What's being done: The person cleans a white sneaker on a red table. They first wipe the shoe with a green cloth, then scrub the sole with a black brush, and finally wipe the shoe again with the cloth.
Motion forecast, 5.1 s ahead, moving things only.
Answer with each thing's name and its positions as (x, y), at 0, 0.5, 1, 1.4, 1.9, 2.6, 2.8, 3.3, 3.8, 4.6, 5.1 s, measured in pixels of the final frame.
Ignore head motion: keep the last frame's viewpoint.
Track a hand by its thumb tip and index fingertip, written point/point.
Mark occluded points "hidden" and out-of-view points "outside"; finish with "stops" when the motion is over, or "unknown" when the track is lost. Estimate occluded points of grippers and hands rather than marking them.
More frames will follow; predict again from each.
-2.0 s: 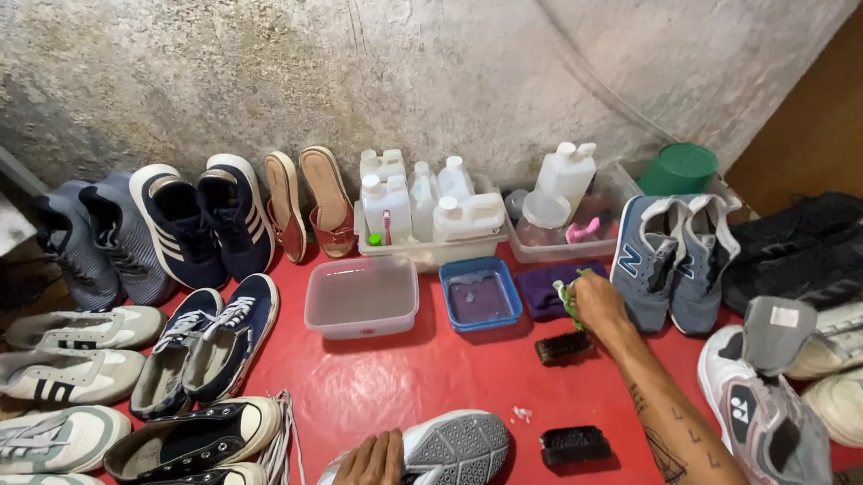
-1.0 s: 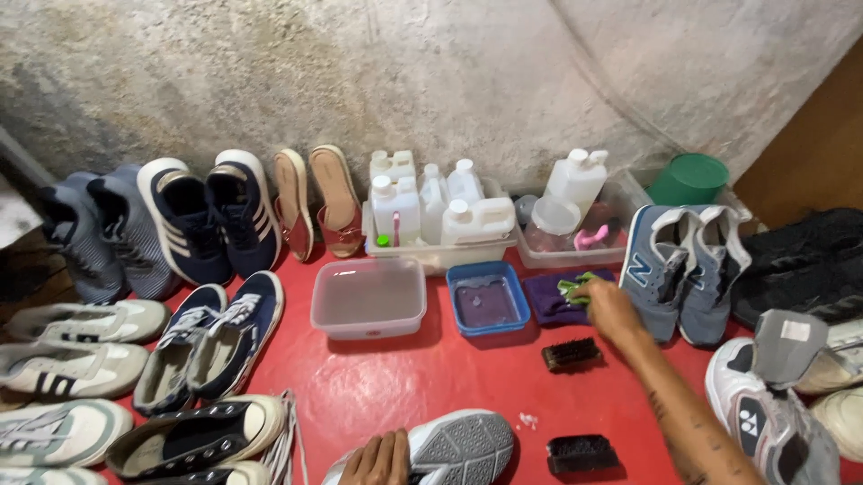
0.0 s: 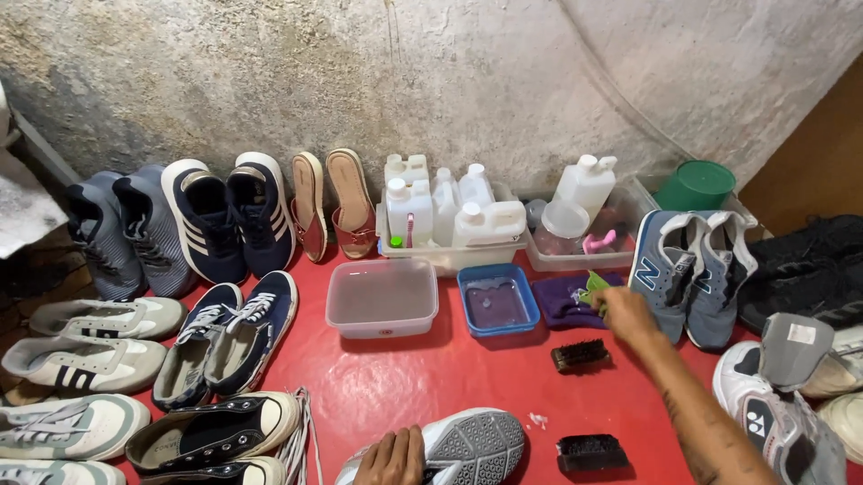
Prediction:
white sneaker with gray sole: (433, 455) (431, 462) (427, 468) (426, 469) (428, 468) (428, 469) (431, 467) (431, 468) (428, 473) stops
green cloth: (593, 290) (608, 330) (541, 410) (471, 440) outside (469, 459) (482, 476) outside (486, 438) (550, 478) (493, 446)
left hand: (460, 458)/(414, 429) (410, 435)/(411, 430) outside/(416, 434) outside/(414, 431) outside/(412, 428) outside/(412, 428) outside/(413, 429) outside/(411, 430) outside/(414, 432) outside/(418, 434) outside/(416, 437)
right hand: (614, 315)/(592, 309) (615, 317)/(611, 301) (526, 419)/(543, 373) outside/(440, 425) outside/(524, 449) outside/(465, 451) outside/(475, 469) (535, 484)/(545, 452) outside/(485, 412) outside/(554, 463) (508, 465)/(494, 444)

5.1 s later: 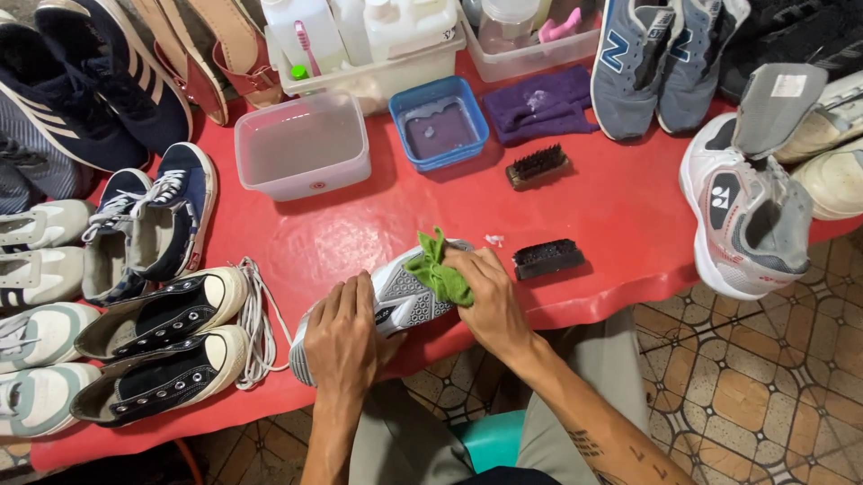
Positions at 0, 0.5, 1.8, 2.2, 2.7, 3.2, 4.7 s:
green cloth: (440, 269) (457, 296) (444, 278) (446, 277) (465, 295) (486, 300) (503, 309)
left hand: (398, 333)/(364, 278) (373, 321)/(366, 274) (409, 335)/(361, 277) stops
right hand: (459, 283)/(439, 267) (476, 309)/(457, 292) (478, 302)/(451, 273) (478, 298)/(451, 265) (480, 315)/(473, 293) (473, 313)/(490, 274) (517, 334)/(501, 285)

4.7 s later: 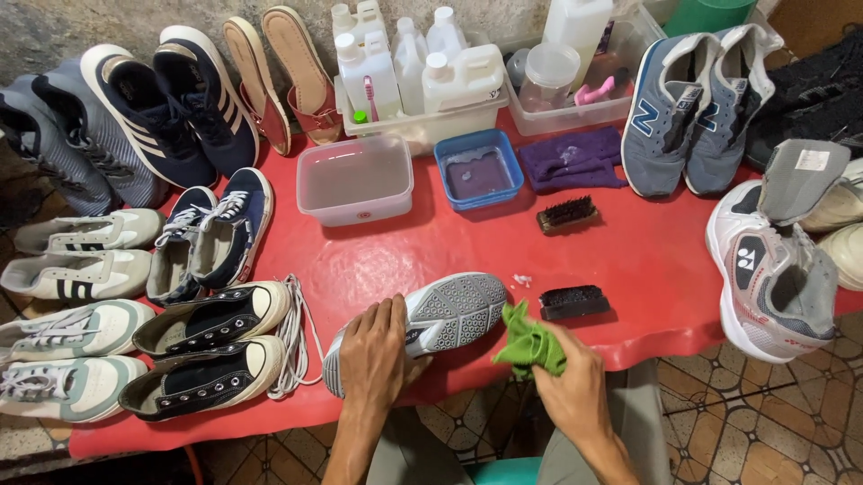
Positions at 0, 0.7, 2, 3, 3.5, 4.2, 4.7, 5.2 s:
white sneaker with gray sole: (414, 329) (415, 329) (415, 330) (414, 331) (436, 400) (427, 444) (456, 418) (444, 426)
green cloth: (529, 344) (491, 353) (419, 325) (454, 312) (482, 344) (547, 419) (463, 478) (591, 371)
left hand: (434, 360)/(394, 298) (430, 360)/(395, 298) (394, 342)/(392, 302) (446, 355)/(393, 306) (445, 439)/(401, 357) (458, 482)/(399, 387) (438, 464)/(414, 377) (465, 473)/(407, 378)
right hand: (542, 370)/(528, 320) (501, 378)/(487, 317) (448, 351)/(399, 300) (491, 367)/(442, 298) unknown

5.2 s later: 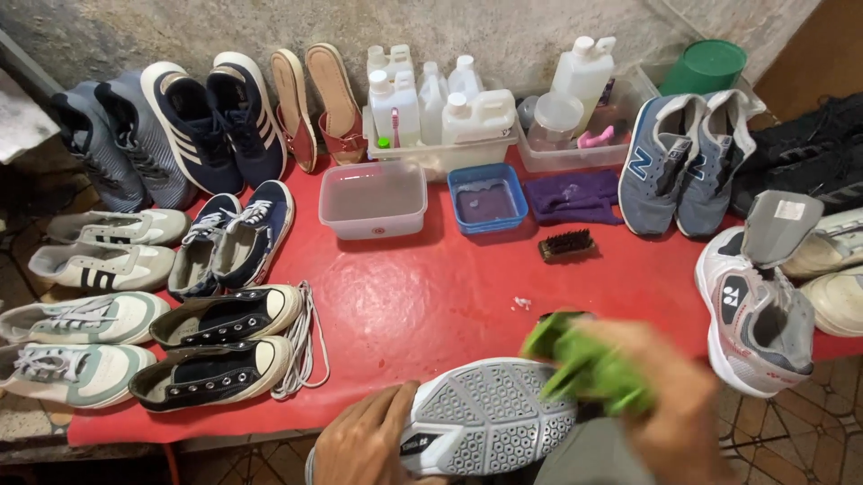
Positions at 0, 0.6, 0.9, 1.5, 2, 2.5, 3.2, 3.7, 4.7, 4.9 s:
white sneaker with gray sole: (445, 428) (452, 417) (470, 414) (495, 415) (497, 418) (495, 419) (498, 418) (496, 414) (481, 410) (489, 410)
green cloth: (587, 364) (653, 291) stops
left hand: (463, 474)/(413, 381) (461, 463)/(407, 367) (412, 422)/(417, 363) (428, 415)/(426, 365) (417, 416)/(424, 369) (422, 421)/(425, 374) (448, 419)/(443, 375) (442, 419)/(440, 375) (444, 422)/(434, 364) (447, 428)/(434, 364)
right hand: (604, 373)/(571, 349) (632, 306)/(662, 277) (626, 327)/(616, 298) (598, 437)/(599, 362) (601, 435)/(601, 374) (603, 426)/(600, 376) (593, 401)/(569, 355) (600, 450)/(582, 356) (572, 397)/(579, 332) (576, 397)/(581, 333)

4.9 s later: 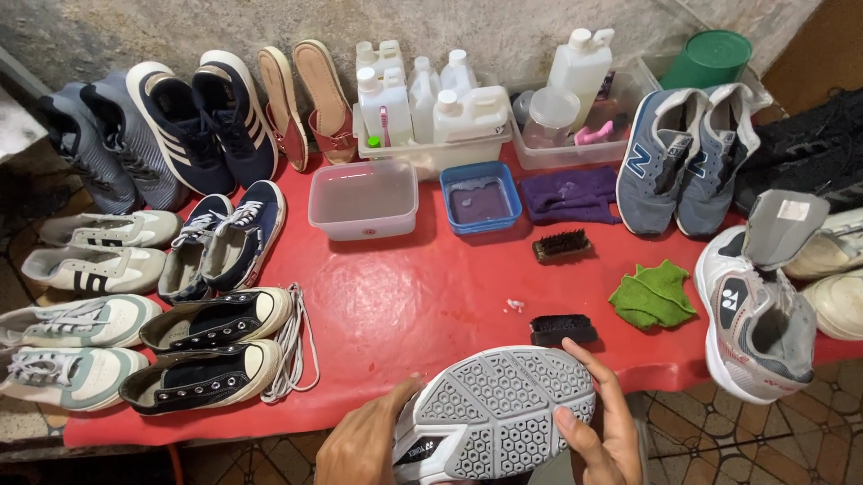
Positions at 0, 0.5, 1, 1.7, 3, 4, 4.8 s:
white sneaker with gray sole: (469, 424) (467, 400) (469, 389) (406, 327) stops
black scrub brush: (562, 330) (562, 330) (562, 330) (563, 332) (476, 178) (452, 275) (457, 317)
left hand: (426, 443)/(414, 376) (470, 443)/(420, 366) (466, 426)/(420, 358) (420, 352)/(391, 296) (427, 349)/(401, 291) (424, 347)/(397, 288) (422, 348)/(395, 294)
right hand: (559, 412)/(567, 343) (537, 404)/(593, 336) (483, 410)/(585, 333) (556, 338)/(596, 332) (472, 195)/(483, 162) (472, 290)/(448, 257) (437, 338)/(447, 306)

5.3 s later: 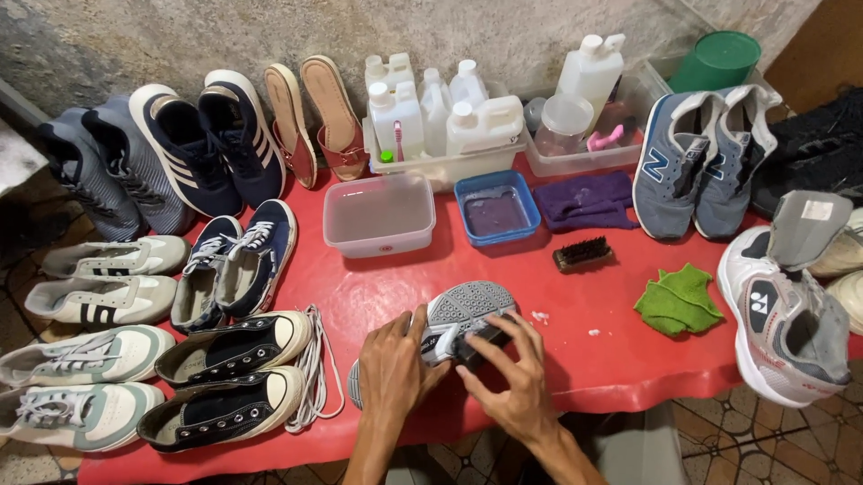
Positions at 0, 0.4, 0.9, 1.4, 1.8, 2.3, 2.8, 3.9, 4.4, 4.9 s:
black scrub brush: (485, 339) (496, 331) (503, 330) (507, 330) (484, 340) (479, 345) (480, 344) (506, 336) stops
left hand: (447, 364)/(420, 310) (450, 364)/(420, 306) (436, 396)/(421, 307) (431, 387)/(421, 307) (437, 335)/(424, 307) stops
right hand: (465, 364)/(474, 332) (474, 365)/(484, 331) (473, 359)/(485, 330) (469, 351)/(484, 323) (462, 358)/(468, 331) (457, 361)/(463, 335) (460, 361)/(463, 337) (470, 347)/(477, 324) stops

